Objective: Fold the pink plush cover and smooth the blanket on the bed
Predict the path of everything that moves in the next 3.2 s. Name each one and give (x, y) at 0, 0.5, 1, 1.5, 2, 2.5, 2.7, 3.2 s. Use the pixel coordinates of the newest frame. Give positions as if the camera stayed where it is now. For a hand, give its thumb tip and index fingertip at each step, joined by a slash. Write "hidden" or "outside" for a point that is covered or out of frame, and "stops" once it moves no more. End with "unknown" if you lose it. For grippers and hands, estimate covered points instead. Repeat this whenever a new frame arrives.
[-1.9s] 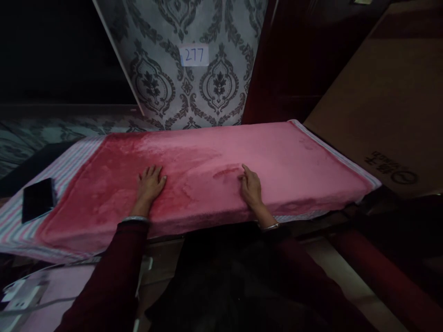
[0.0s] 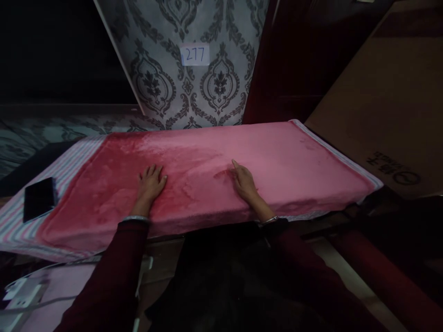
right hand: (235, 176)/(231, 158) (231, 183)/(226, 168) (242, 179)/(240, 163) (233, 172)/(229, 154) (230, 177)/(223, 163) (241, 182)/(236, 160) (238, 182)/(231, 162) (263, 181)/(261, 165)

